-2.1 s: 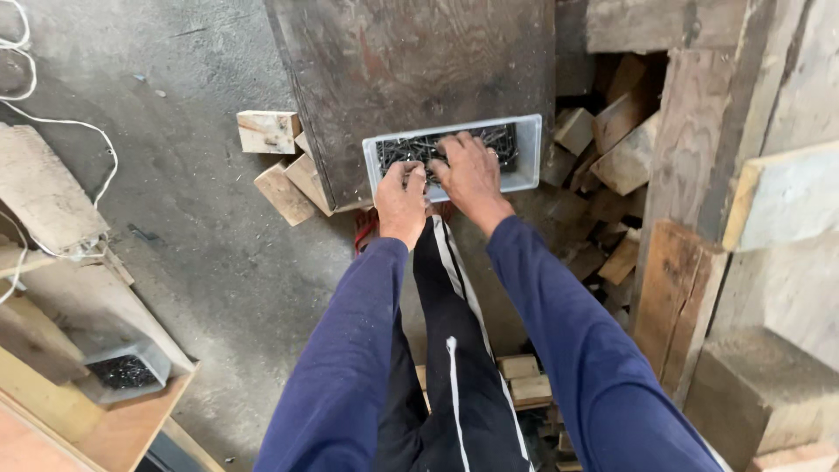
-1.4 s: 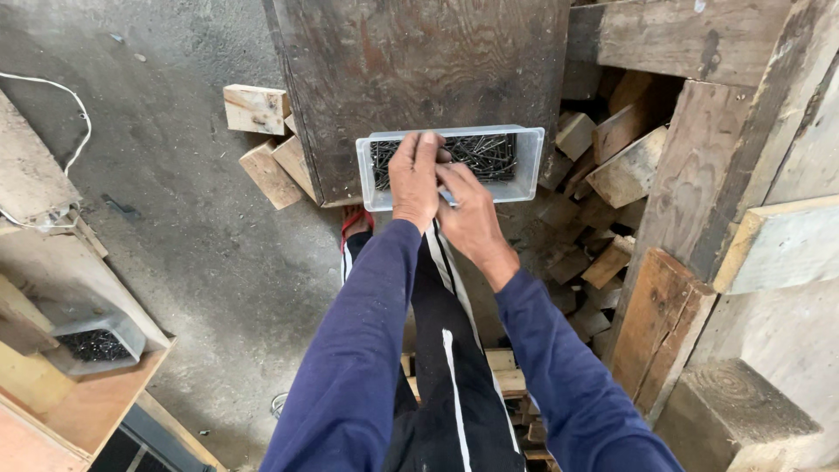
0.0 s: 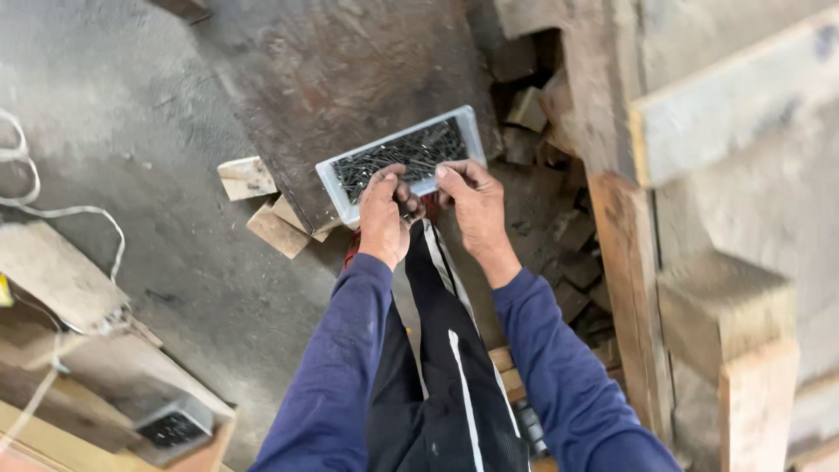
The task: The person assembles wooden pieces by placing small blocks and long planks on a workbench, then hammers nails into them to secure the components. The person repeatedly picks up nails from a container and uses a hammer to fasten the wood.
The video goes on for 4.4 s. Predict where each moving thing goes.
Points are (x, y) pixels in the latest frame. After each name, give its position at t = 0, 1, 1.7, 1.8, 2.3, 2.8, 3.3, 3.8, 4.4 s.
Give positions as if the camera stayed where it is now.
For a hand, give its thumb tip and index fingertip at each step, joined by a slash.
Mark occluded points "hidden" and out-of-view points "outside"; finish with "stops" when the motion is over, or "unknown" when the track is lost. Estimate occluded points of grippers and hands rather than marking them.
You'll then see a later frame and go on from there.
long pale wooden plank: (758, 413) (758, 413) outside outside (727, 466) (712, 450) (708, 451) (701, 450) (704, 458)
yellowish wooden block: (721, 312) (721, 312) (727, 316) (748, 319) (756, 346) (764, 371) (755, 365) (749, 362) (762, 376)
handful of dark nails: (406, 203) (620, 361) hidden hidden hidden hidden hidden hidden hidden
left hand: (393, 161)/(404, 157) (647, 334)/(652, 328) (732, 337)/(728, 286) (664, 402)/(735, 323) (658, 360)/(752, 322) (722, 366)/(683, 334) (722, 366)/(700, 344) (708, 355)/(693, 328) (714, 358)/(705, 336)
right hand: (432, 158)/(430, 158) (617, 402)/(633, 392) (664, 370)/(680, 304) (690, 383)/(693, 311) (637, 379)/(706, 354) (619, 353)/(694, 355) (588, 335)/(635, 336) (586, 336)/(631, 334) (591, 337)/(640, 334)

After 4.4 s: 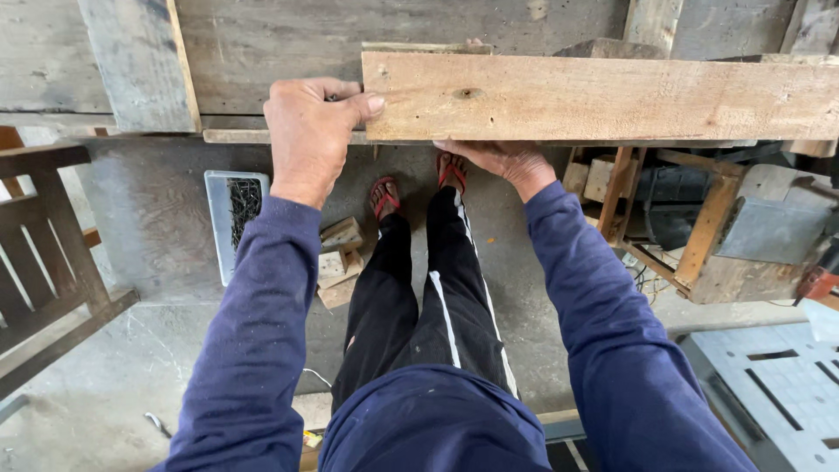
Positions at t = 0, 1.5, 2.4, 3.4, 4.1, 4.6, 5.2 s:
claw hammer with black grip: outside outside outside (523, 183) (538, 205) (546, 207) (515, 193)
long pale wooden plank: (603, 98) (552, 103) (600, 91) stops
handful of dark nails: hidden hidden (366, 131) (436, 85) (446, 105) (444, 102) (422, 40)
left hand: (376, 102)/(363, 94) (332, 105)/(302, 101) (331, 114)/(332, 95) (457, 94)/(451, 78) (461, 117)/(462, 103) (459, 110)/(463, 98) (435, 38)/(443, 32)
right hand: (434, 145)/(418, 113) (827, 153)/outside (813, 181)/(789, 182) (497, 238)/(513, 241) (517, 267)/(520, 267) (527, 268)/(525, 270) (498, 240)/(505, 250)

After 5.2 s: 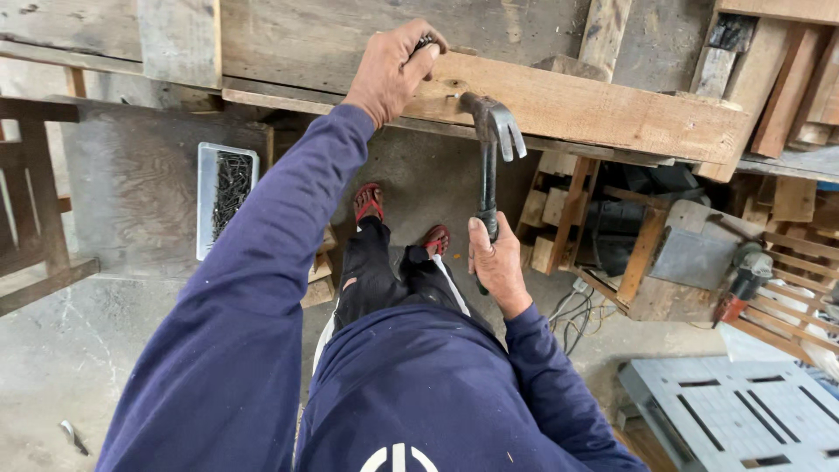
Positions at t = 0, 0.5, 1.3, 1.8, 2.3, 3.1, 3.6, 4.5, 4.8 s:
claw hammer with black grip: (488, 184) (489, 181) (667, 183) (701, 115) (483, 142) (573, 130) (501, 168) (504, 130) (495, 129)
handful of dark nails: (425, 45) hidden hidden hidden hidden hidden hidden (359, 105) (386, 111)
left hand: (435, 44)/(442, 41) outside (372, 3)/(367, 8) (369, 4)/(365, 8) (366, 3)/(363, 14) (346, 14)/(348, 31) (338, 17)/(332, 24) (367, 100)/(375, 99) (366, 86)/(379, 80)
right hand: (472, 221)/(477, 232) (471, 219)/(475, 229) (570, 262)/(542, 253) (598, 236)/(576, 208) (484, 195)/(481, 204) (527, 210)/(522, 211) (495, 205)/(493, 224) (522, 179)/(527, 188) (507, 178)/(512, 192)

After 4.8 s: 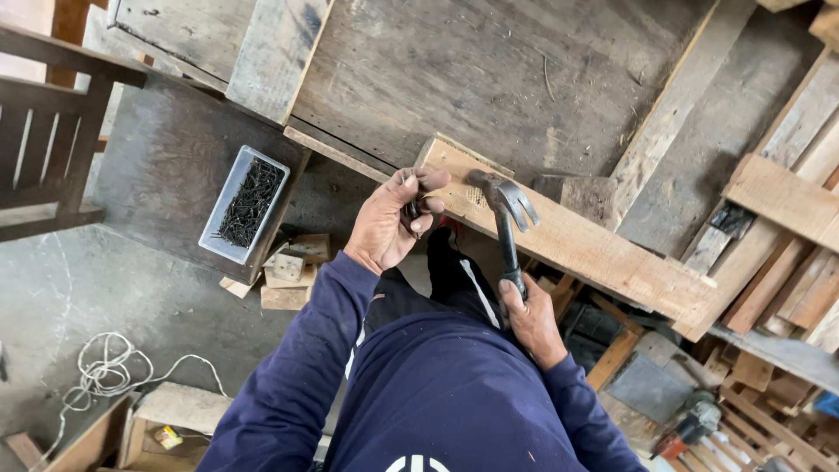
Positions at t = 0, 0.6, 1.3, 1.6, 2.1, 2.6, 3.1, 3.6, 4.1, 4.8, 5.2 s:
claw hammer with black grip: (506, 240) (500, 247) (525, 232) (506, 228) (513, 230) (501, 224) (493, 223) (464, 265) (608, 359) (706, 305) (706, 305)
handful of dark nails: (418, 202) (434, 167) (434, 170) hidden hidden hidden hidden hidden hidden hidden hidden
left hand: (409, 177)/(422, 175) (451, 160)/(447, 150) (445, 161)/(447, 143) (419, 136)/(410, 138) (418, 131)/(413, 136) (410, 132)/(406, 139) (403, 131)/(401, 141) (394, 122)/(392, 128) (497, 301)/(499, 311) (516, 270)/(495, 226) (508, 250)/(537, 188)
right hand: (503, 283)/(503, 294) (488, 284)/(491, 293) (511, 291)/(509, 295) (500, 286)/(506, 295) (504, 277)/(509, 287) (497, 275)/(505, 281) (482, 276)/(493, 288) (465, 323)/(469, 332) (579, 375)/(572, 372) (576, 339)/(577, 328) (503, 249)/(535, 227)

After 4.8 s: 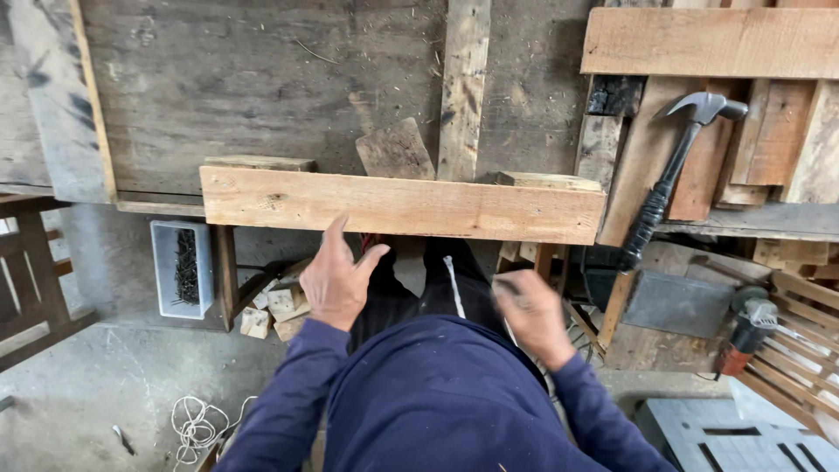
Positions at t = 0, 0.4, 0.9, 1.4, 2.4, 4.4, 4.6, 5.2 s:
long pale wooden plank: (401, 206) (410, 198) (412, 200) (413, 184) (405, 175) (435, 175) (432, 184) (405, 193)
gray-brown wooden block: (395, 151) (397, 147) (407, 167) (405, 156) hidden hidden hidden (419, 160)
left hand: (385, 247)/(338, 212) (376, 229)/(368, 156) (379, 234)/(372, 171) (374, 216)/(360, 164) (393, 210)/(381, 163) (387, 141)/(383, 144) (376, 146)/(383, 154) (383, 148)/(381, 158)
right hand: (497, 292)/(498, 279) (396, 225)/(422, 189) (417, 220)/(437, 167) (408, 208)/(425, 154) (419, 216)/(438, 167) (335, 215)/(355, 207) (330, 215)/(359, 196) (430, 237)/(482, 213)

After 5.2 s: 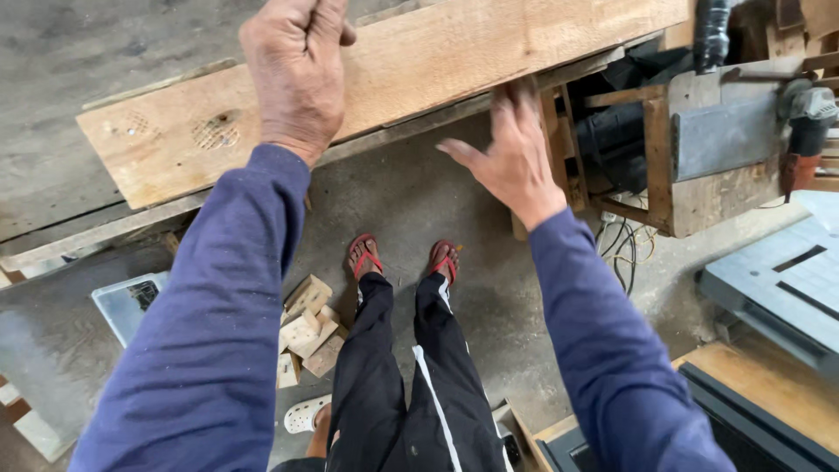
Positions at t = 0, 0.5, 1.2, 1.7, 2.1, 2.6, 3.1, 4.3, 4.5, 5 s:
claw hammer with black grip: (712, 29) (712, 29) (712, 29) outside outside (610, 103) (566, 98) outside hidden (556, 60)
handful of dark nails: hidden (292, 8) (325, 60) (376, 37) (404, 20) (432, 29) (438, 30) (327, 3) outside (341, 28)
left hand: outside/(341, 15) outside outside/(312, 16) (417, 24)/(400, 22) (422, 25)/(416, 7) (446, 30)/(442, 12) (446, 34)/(447, 13) (340, 7)/outside (339, 6)/outside outside
right hand: (441, 148)/(492, 86) (429, 147)/(450, 60) (577, 164)/(576, 145) outside (763, 50)/(766, 27) (589, 245)/(573, 221) (560, 200)/(559, 208) outside outside (551, 160)/(541, 171)

